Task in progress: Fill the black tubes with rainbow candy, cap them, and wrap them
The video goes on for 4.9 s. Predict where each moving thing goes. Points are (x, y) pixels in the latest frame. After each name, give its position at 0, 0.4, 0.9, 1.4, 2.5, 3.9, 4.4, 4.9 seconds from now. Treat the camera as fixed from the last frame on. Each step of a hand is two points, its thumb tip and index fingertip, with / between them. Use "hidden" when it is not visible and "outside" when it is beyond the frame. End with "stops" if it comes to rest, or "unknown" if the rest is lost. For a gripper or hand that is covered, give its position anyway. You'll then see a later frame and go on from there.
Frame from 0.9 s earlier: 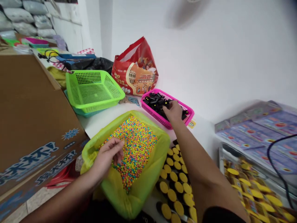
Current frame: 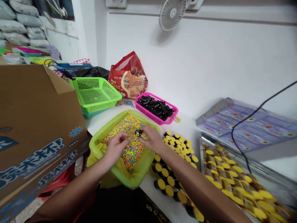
black tube: (139, 133) (143, 136) (137, 151) (134, 147) (140, 158) (134, 153) (134, 152) (138, 154)
yellow cap: hidden hidden hidden hidden (186, 172) (136, 150) (135, 148) (139, 156)
left hand: (132, 138)/(128, 139) (132, 141)/(129, 145) (144, 159)/(144, 149) (139, 150)/(133, 145) (148, 168)/(142, 155) (137, 144)/(131, 151) (134, 141)/(131, 149) (142, 149)/(134, 152)
right hand: (140, 136)/(138, 132) (144, 141)/(143, 137) (143, 158)/(142, 150) (223, 193)/(229, 201) (194, 174)/(191, 172) (136, 144)/(136, 147) (146, 144)/(137, 145) (142, 153)/(142, 151)

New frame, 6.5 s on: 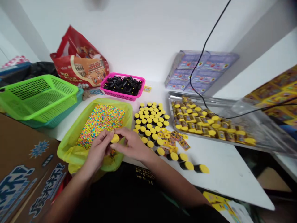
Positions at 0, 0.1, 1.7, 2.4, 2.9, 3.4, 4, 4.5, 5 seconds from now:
black tube: (113, 142) (120, 147) (140, 106) hidden hidden hidden hidden hidden hidden
yellow cap: (115, 139) (121, 144) hidden hidden hidden hidden hidden hidden hidden
black tube: hidden hidden hidden hidden (114, 125) (110, 127) (114, 131) (109, 136) (111, 139)
left hand: (114, 134)/(112, 142) (118, 137)/(117, 145) (107, 128)/(100, 136) unknown
right hand: (111, 146)/(111, 141) (119, 147)/(119, 143) (141, 102)/(140, 104) (35, 120)/(33, 118) (115, 129)/(112, 127) (111, 130)/(108, 130) (120, 133)/(115, 129) (152, 137)/(153, 138) (166, 144)/(167, 142)

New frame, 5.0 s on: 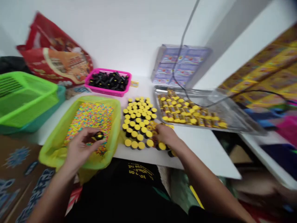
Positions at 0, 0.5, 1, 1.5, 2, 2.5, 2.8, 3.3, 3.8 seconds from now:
black tube: (98, 136) (104, 140) (98, 142) (91, 142) (90, 142) (91, 140) (89, 140) (92, 135) (91, 137)
yellow cap: hidden (149, 123) (104, 133) (92, 139) (95, 138) (91, 136) (89, 136) (95, 131) (93, 132)
left hand: (104, 140)/(99, 133) (111, 145)/(104, 138) (104, 146)/(97, 142) (99, 141)/(95, 140) (100, 143)/(94, 140) (86, 132)/(92, 137) (84, 132)/(87, 141) (98, 136)/(95, 137) (97, 137)/(94, 137)
right hand: (155, 136)/(156, 134) (143, 124)/(148, 127) (104, 135)/(101, 135) (98, 139)/(90, 137) (94, 137)/(96, 132) (87, 132)/(94, 135) (86, 131)/(93, 133) (92, 127)/(98, 130) (92, 127)/(97, 132)

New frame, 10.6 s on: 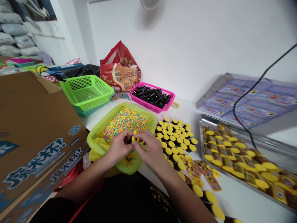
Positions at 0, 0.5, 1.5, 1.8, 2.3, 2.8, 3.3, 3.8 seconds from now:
black tube: (129, 140) (122, 137) (125, 139) (124, 139) (126, 139) (125, 141) (119, 141) (117, 142)
yellow cap: (135, 138) (125, 134) (125, 136) (125, 136) (127, 135) (124, 135) (119, 134) (119, 135)
left hand: (139, 144)/(133, 140) (130, 139)/(126, 136) (125, 131)/(125, 137) stops
right hand: (135, 141)/(134, 139) (126, 134)/(127, 132) (126, 132)/(129, 133) (127, 130)/(128, 134) (127, 130)/(128, 134) (126, 132)/(126, 132) (123, 135)/(122, 134) (122, 138)/(120, 137)

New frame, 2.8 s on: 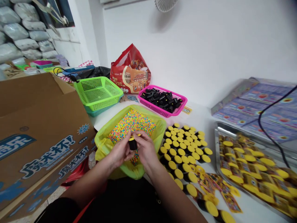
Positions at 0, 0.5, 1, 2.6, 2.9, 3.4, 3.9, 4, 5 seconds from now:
black tube: (133, 145) (127, 144) (125, 144) (127, 145) (129, 144) (131, 138) (133, 137) (133, 139) (136, 142)
yellow cap: (132, 139) (128, 136) (127, 138) (128, 139) (130, 138) (132, 135) (135, 132) (135, 132) (136, 138)
right hand: (134, 135)/(135, 135) (131, 138)/(130, 137) (130, 141)/(129, 140) (126, 147)/(128, 138) (128, 146)/(129, 136) (133, 135)/(133, 134) (132, 133)/(133, 131) (134, 134)/(134, 132) (138, 135)/(138, 134)

